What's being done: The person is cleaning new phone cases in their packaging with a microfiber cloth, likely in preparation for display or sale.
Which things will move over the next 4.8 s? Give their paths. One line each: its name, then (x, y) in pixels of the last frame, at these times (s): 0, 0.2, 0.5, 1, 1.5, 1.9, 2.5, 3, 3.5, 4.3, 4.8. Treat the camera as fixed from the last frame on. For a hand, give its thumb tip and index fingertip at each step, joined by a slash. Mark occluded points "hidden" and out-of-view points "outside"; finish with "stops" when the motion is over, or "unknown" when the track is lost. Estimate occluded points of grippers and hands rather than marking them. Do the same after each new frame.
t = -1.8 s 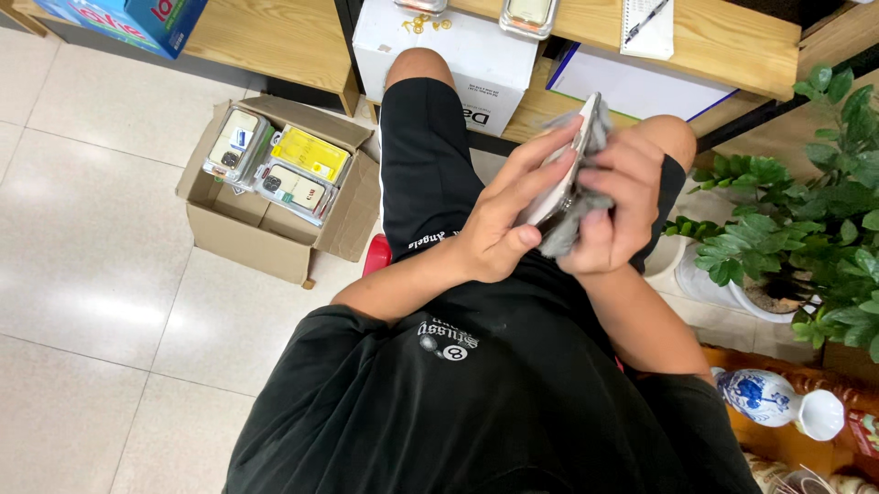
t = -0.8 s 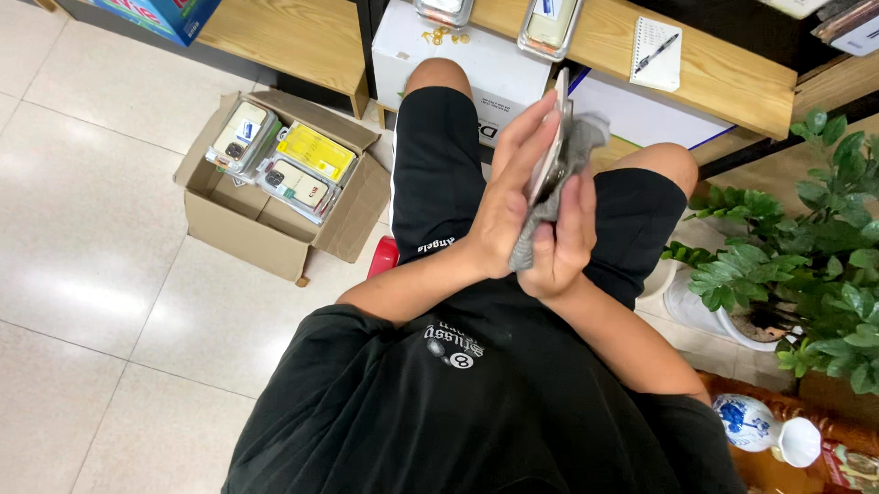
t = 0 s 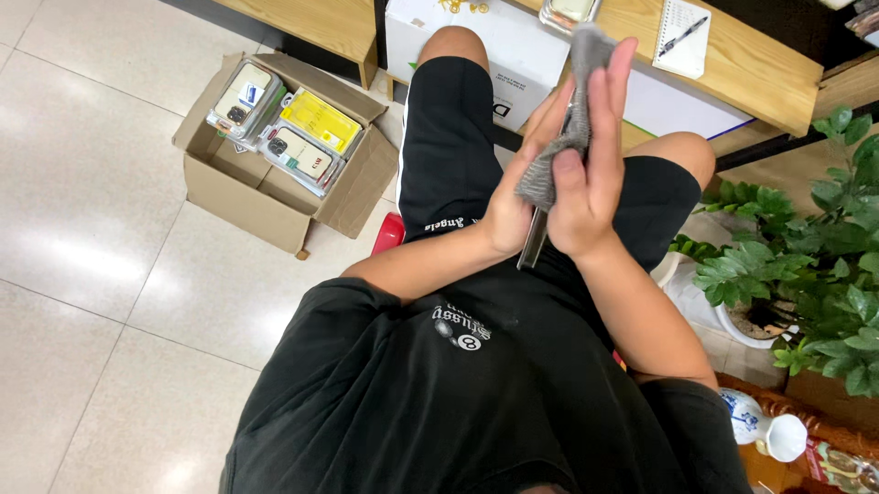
gray microfiber cloth: (566, 126) (532, 162) (528, 143) (520, 171) (512, 177) (529, 161) (540, 173) (568, 139) (571, 114) (542, 157) (533, 165)
packaged gold-trimmed phone case: (554, 172) (534, 107) (523, 132) (522, 119) (516, 124) (545, 90) (559, 97) (551, 123) (549, 125) (533, 97) (540, 100)
left hand: (538, 143)/(569, 80) (511, 112)/(530, 42) (512, 105)/(544, 69) (502, 79)/(521, 88) (488, 70)/(507, 86) (485, 70)/(570, 73) (494, 104)/(564, 111) (502, 135)/(544, 107) (506, 128)/(555, 118) (485, 69)/(561, 68) (496, 89)/(530, 71)
right hand: (565, 159)/(616, 82) (527, 195)/(556, 131) (526, 156)/(549, 87) (501, 212)/(502, 152) (491, 225)/(486, 181) (502, 228)/(493, 165) (500, 241)/(491, 182) (547, 171)/(574, 109) (551, 142)/(575, 75) (511, 225)/(508, 160) (514, 233)/(508, 175)

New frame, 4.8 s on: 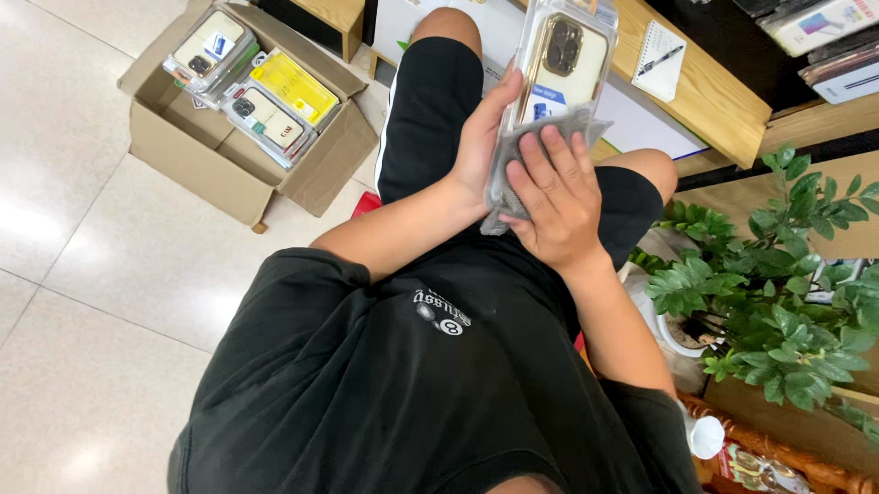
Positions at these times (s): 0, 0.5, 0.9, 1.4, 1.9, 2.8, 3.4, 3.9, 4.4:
gray microfiber cloth: (538, 158) (591, 198) (569, 166) (610, 119) (621, 113) (550, 161) (640, 104) (639, 139) (610, 126)
packaged gold-trimmed phone case: (556, 93) (581, 102) (558, 131) (575, 142) (574, 147) (568, 99) (577, 150) (585, 157) (563, 159)
left hand: (515, 75)/(551, 63) (536, 78)/(531, 23) (529, 121)/(556, 92) (532, 126)/(563, 86) (530, 139)/(580, 101) (520, 84)/(563, 82) (535, 134)/(576, 113) (539, 154)/(584, 109) (539, 136)/(564, 101)
right hand: (512, 224)/(512, 165) (641, 176)/(643, 134) (574, 184)/(592, 125) (541, 164)/(590, 82) (563, 153)/(601, 72) (496, 201)/(525, 131) (573, 146)/(636, 48) (633, 146)/(702, 78) (560, 165)/(612, 90)

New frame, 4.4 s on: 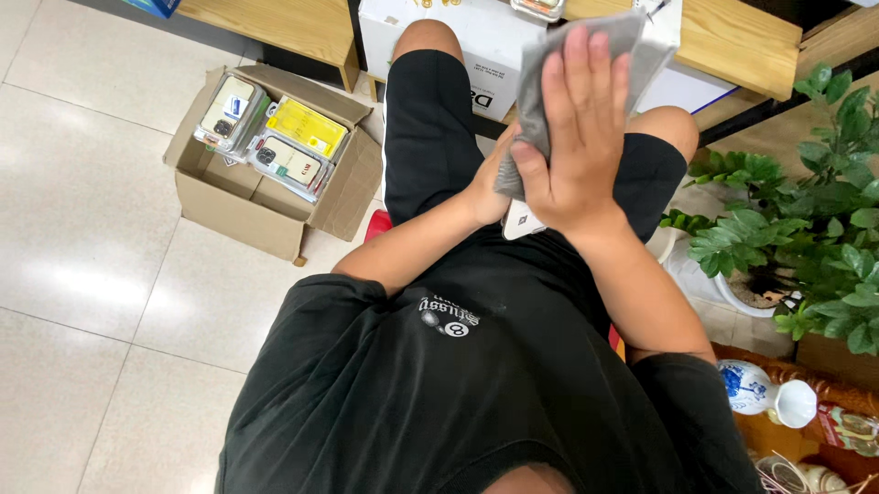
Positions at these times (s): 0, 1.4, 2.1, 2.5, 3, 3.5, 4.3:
gray microfiber cloth: (566, 96) (571, 83) (537, 182) (539, 179) (562, 174) (564, 170) (565, 152)
packaged gold-trimmed phone case: (547, 137) (538, 118) (486, 44) (523, 76) (555, 63) outside outside
left hand: (515, 120)/(537, 80) (496, 110)/(530, 66) (445, 21)/outside (540, 67)/(487, 23) (524, 72)/(510, 39) outside outside
right hand: (526, 146)/(560, 60) (559, 100)/(593, 26) (554, 174)/(550, 144) (533, 166)/(548, 139) (578, 129)/(577, 117) (575, 138)/(569, 132) (575, 123)/(568, 123)

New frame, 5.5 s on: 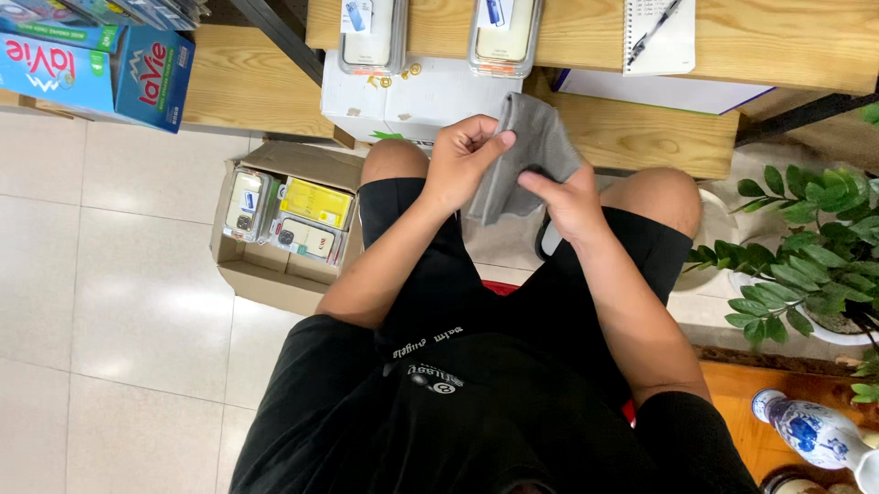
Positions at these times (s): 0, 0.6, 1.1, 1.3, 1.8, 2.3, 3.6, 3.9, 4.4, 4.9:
gray microfiber cloth: (525, 154) (535, 168) (563, 183) (544, 185) (532, 195) (541, 201) (567, 226) (567, 223) (551, 237) (553, 240)
packaged silver-trimmed phone case: (374, 26) (374, 26) (382, 17) (389, 12) (344, 97) (413, 113) (530, 160) (532, 161) (504, 198) (506, 208)
left hand: (508, 139)/(505, 144) (507, 161)/(510, 155) (414, 54)/(353, 23) (412, 51)/(350, 11) (378, 158)/(300, 100) (384, 203)/(424, 116) (476, 181)/(477, 154) (475, 185)/(476, 162) (462, 179)/(464, 145) (464, 199)/(458, 153)
right hand: (528, 173)/(540, 133) (552, 165)/(566, 159) (577, 152)/(578, 148) (562, 162)/(563, 158) (543, 170)/(545, 166) (547, 169)/(551, 169) (551, 192)/(558, 186) (557, 189)/(558, 178) (530, 215)/(531, 202) (532, 222)/(530, 206)

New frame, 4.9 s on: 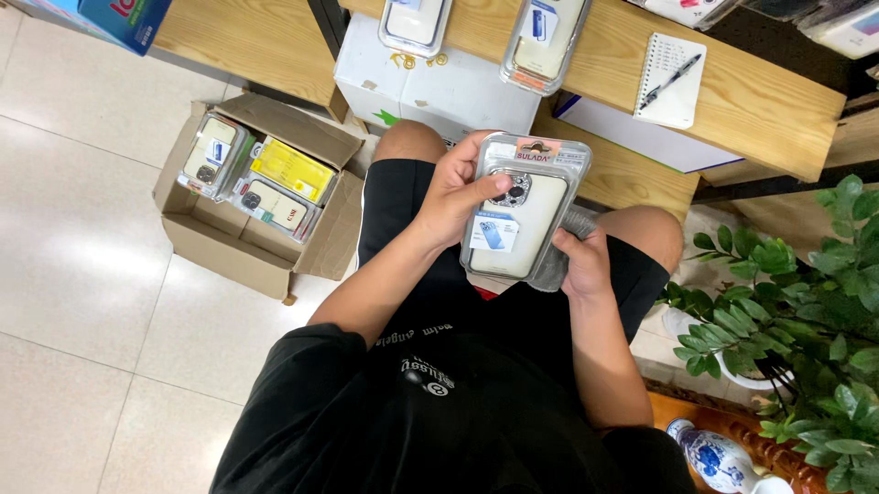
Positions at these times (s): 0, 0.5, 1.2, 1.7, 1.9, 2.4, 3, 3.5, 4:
gray microfiber cloth: (564, 247) (591, 194) (610, 181) (558, 164) (531, 180) (537, 181) (537, 184) (551, 179) (555, 216)
packaged silver-trimmed phone case: (522, 209) (523, 233) (533, 214) (530, 188) (530, 166) (530, 162) (525, 163) (536, 185) (548, 198)
left hand: (513, 186)/(513, 140) (522, 222)/(527, 172) (507, 203)/(527, 183) (494, 174)/(535, 189) (488, 153)/(538, 164) (496, 168)/(540, 149) (502, 191)/(519, 141) (513, 197)/(534, 147) (523, 220)/(549, 160)
right hand: (549, 226)/(548, 211) (581, 194)/(589, 182) (602, 158)/(601, 155) (531, 232)/(533, 163) (504, 258)/(493, 191) (507, 240)/(536, 182) (523, 225)/(551, 167) (537, 220)/(568, 161) (551, 229)/(570, 172)

